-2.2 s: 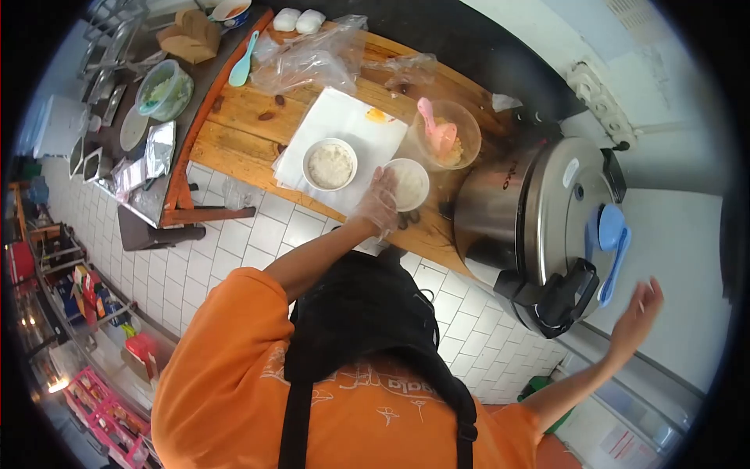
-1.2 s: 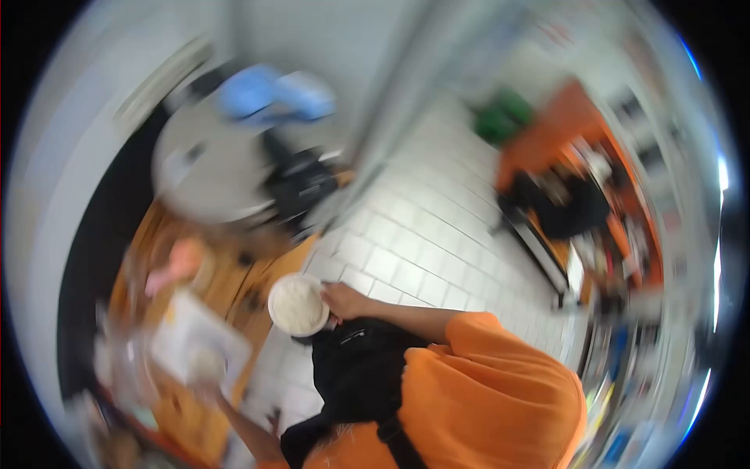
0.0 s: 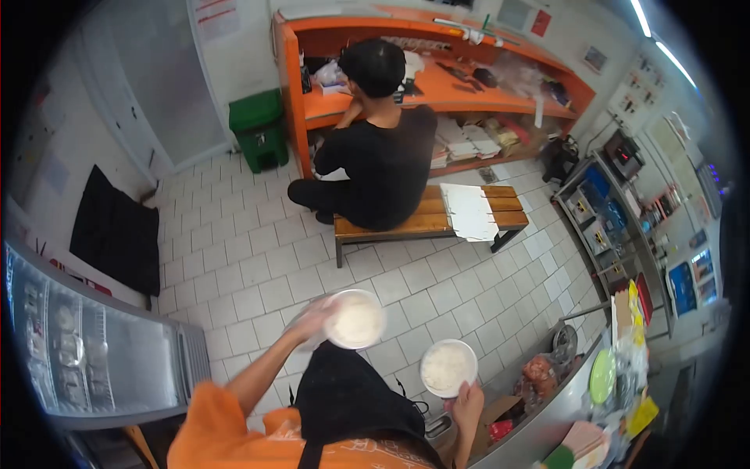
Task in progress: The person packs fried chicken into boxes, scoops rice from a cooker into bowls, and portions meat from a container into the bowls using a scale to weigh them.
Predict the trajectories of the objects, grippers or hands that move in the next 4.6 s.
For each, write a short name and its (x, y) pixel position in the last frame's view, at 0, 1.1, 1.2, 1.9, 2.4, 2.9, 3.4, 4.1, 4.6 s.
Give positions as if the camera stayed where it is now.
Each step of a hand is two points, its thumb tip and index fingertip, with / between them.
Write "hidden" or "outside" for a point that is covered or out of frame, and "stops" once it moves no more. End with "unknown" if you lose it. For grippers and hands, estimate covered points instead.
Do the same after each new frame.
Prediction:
blue paper bowl of rice: (354, 319) (598, 202) (619, 216) (654, 269) (666, 354) (662, 390) (658, 443) hidden hidden
blue paper bowl of rice: (449, 368) (619, 253) (630, 275) (660, 311) (653, 351) (669, 413) (635, 459) hidden hidden
left hand: (338, 302)/(341, 300) (596, 193)/(589, 197) (619, 208)/(612, 211) (655, 267)/(650, 267) (667, 356)/(661, 358) (663, 386)/(660, 387) (658, 439)/(655, 439) unknown
right hand: (466, 381)/(458, 383) (625, 261)/(620, 262) (634, 277)/(630, 278) (661, 312)/(658, 310) (653, 345)/(650, 344) (668, 416)/(666, 415) (636, 457)/(634, 456) unknown

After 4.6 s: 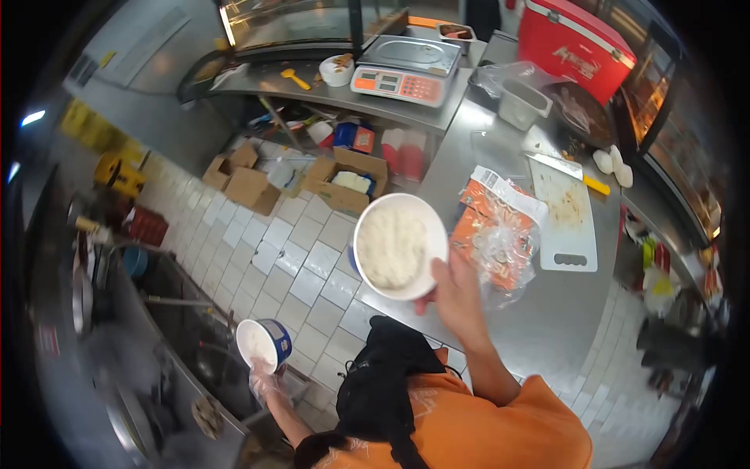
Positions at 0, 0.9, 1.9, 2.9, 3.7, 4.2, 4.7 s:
blue paper bowl of rice: (262, 345) (410, 134) (456, 133) (456, 133) (456, 133) (456, 133) (427, 70)
blue paper bowl of rice: (400, 246) (505, 142) (514, 148) stops
fried chicken pieces: (343, 62) (343, 62) (337, 47) (266, 50) outside hidden hidden
sliding glass door: hidden (321, 7) (321, 7) outside outside stops
left hand: (250, 356)/(257, 354) (403, 130)/(406, 130) (342, 53)/(341, 42) (266, 47)/(268, 49) outside (332, 71)/(335, 71) (347, 63)/(351, 64)
right hand: (436, 260)/(422, 257) (502, 154)/(500, 150) (392, 81)/(398, 84) (295, 23)/(297, 19) (384, 84)/(386, 89) (467, 169)/(470, 186) (424, 79)/(430, 86)

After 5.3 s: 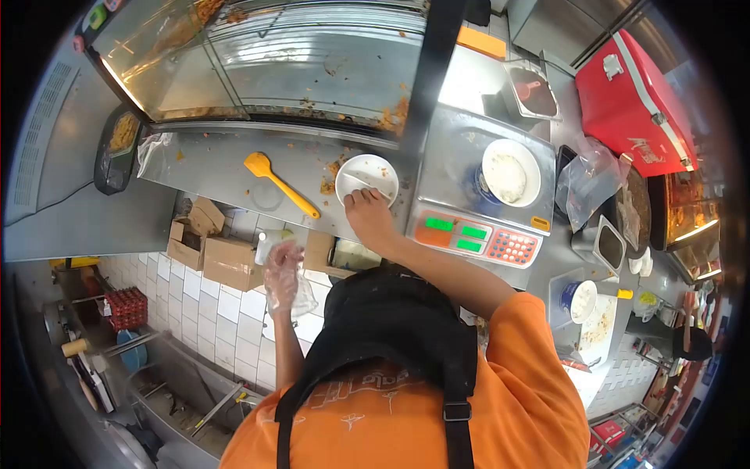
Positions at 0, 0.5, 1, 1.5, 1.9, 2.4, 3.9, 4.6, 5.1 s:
stack of white divided bowl inserts: (367, 183) (370, 190) (311, 315) (323, 321) (328, 323) (328, 326) (366, 190) stops
left hand: (295, 249)/(293, 243) (308, 184)/(306, 168) (310, 268)/(319, 244) (323, 274)/(314, 243) (331, 278)/(318, 244) (336, 302)/(316, 233) (333, 173)/(318, 146) outside (276, 82)/(284, 75)
right hand: (351, 216)/(351, 203) (393, 191)/(384, 185) (309, 291)/(316, 299) (324, 298)/(325, 306) (329, 299)/(324, 305) (339, 311)/(332, 311) (492, 169)/(507, 137) (565, 263)/(564, 254) (558, 268)/(552, 264)

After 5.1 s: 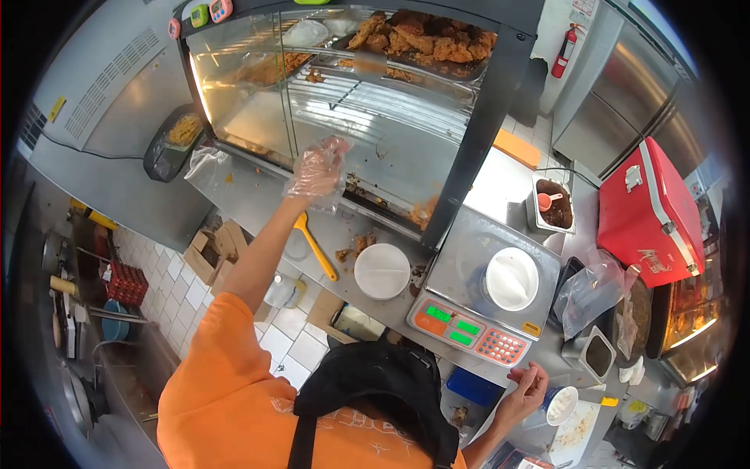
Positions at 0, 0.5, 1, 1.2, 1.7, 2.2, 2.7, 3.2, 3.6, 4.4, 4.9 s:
steel pan of meat: (552, 205) (552, 205) (573, 202) (541, 245) (358, 304) (335, 302) (342, 311) (324, 305) (316, 284) (310, 265) (320, 239)
pink measuring scoop: (545, 202) (545, 202) (569, 188) (536, 224) (340, 300) (327, 313) (325, 306) (318, 308) (303, 277) (302, 255) (295, 242)
left hand: (334, 154)/(342, 150) (310, 266)/(313, 258) (363, 306)/(364, 298) (435, 321)/(437, 289) (324, 327)/(322, 311) (307, 334)/(308, 320) (311, 338)/(313, 322) (307, 336)/(304, 321) (286, 298)/(287, 285) (278, 274)/(281, 262) (276, 243)/(282, 245)
right hand: (534, 368)/(530, 364) (577, 227)/(578, 231) (596, 229)/(594, 238) (566, 290)/(561, 302) (361, 306)/(364, 291) (348, 341)/(341, 331) (342, 311)/(336, 310) (334, 317)/(322, 314) (314, 277)/(311, 278) (311, 265)/(312, 263) (306, 244)/(305, 241)

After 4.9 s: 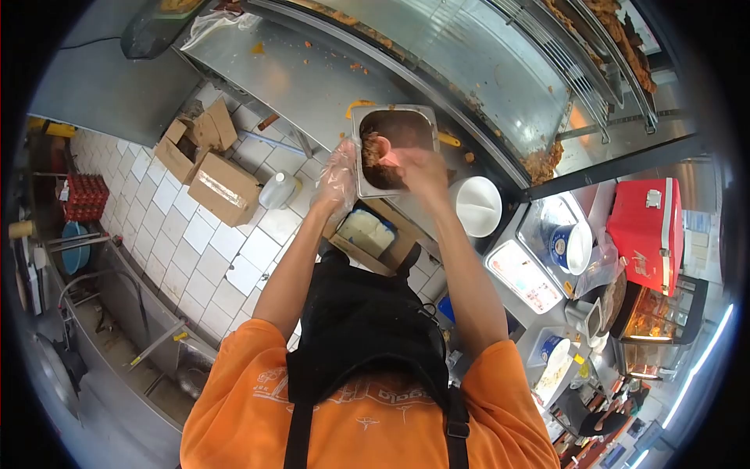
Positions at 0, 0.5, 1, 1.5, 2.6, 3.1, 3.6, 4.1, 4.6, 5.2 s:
steel pan of meat: (396, 149) (399, 149) (399, 149) (400, 152) (375, 182) (390, 152) (396, 151) (407, 155) (412, 153) (365, 138)
pink measuring scoop: (382, 150) (420, 140) (423, 148) (389, 143) (389, 143) (379, 143) (393, 174) (393, 170) (386, 162) (386, 162)
small shred of meat: hidden hidden (395, 118) (363, 97) hidden hidden hidden hidden hidden hidden
left hand: (346, 146)/(347, 148) (396, 160)/(410, 134) (394, 126)/(392, 113) (360, 108)/(358, 86) unknown
right hand: (401, 157)/(397, 153) (437, 154)/(429, 149) (427, 161)/(427, 154) (440, 159)/(450, 145) (402, 175)/(381, 174) (394, 145)/(400, 140) (396, 168)/(394, 170) (396, 157)/(389, 163) (520, 269)/(524, 263) (544, 301)/(552, 296)

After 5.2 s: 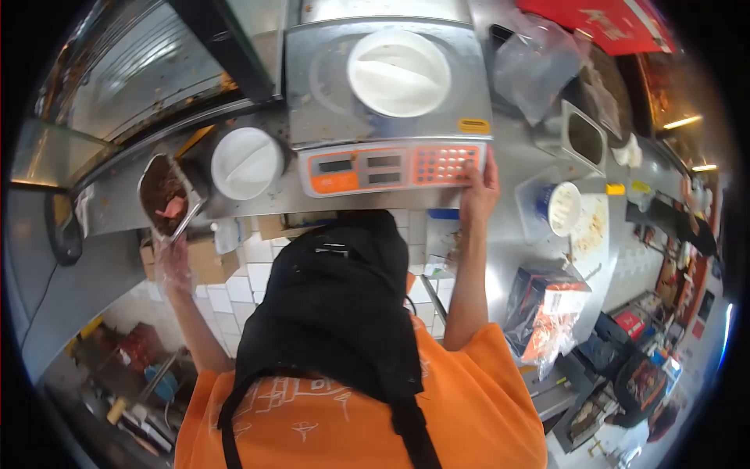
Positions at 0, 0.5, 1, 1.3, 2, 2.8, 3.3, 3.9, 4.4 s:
steel pan of meat: (170, 195) (175, 195) (157, 233) (166, 229) (151, 230) (201, 197) (201, 196) (195, 213) (187, 214)
pink measuring scoop: (173, 208) (173, 208) (188, 227) (203, 215) (168, 197) (424, 32) (445, 32) (182, 252) (182, 252)
left hand: (167, 245)/(162, 234) (182, 245)/(170, 232) (170, 261)/(170, 261) (169, 255)/(178, 254) (145, 265)/(156, 257) (171, 242)/(172, 234) (172, 246)/(170, 234) (187, 265)/(162, 250) (163, 271)/(157, 257)
right hand: (467, 164)/(484, 146) (474, 176)/(478, 167) (185, 254)/(178, 242) (182, 223)/(188, 227) (154, 199)/(164, 204) (462, 50)/(450, 42) (464, 65)/(469, 53) (381, 151)/(372, 129) (431, 99)/(429, 117)

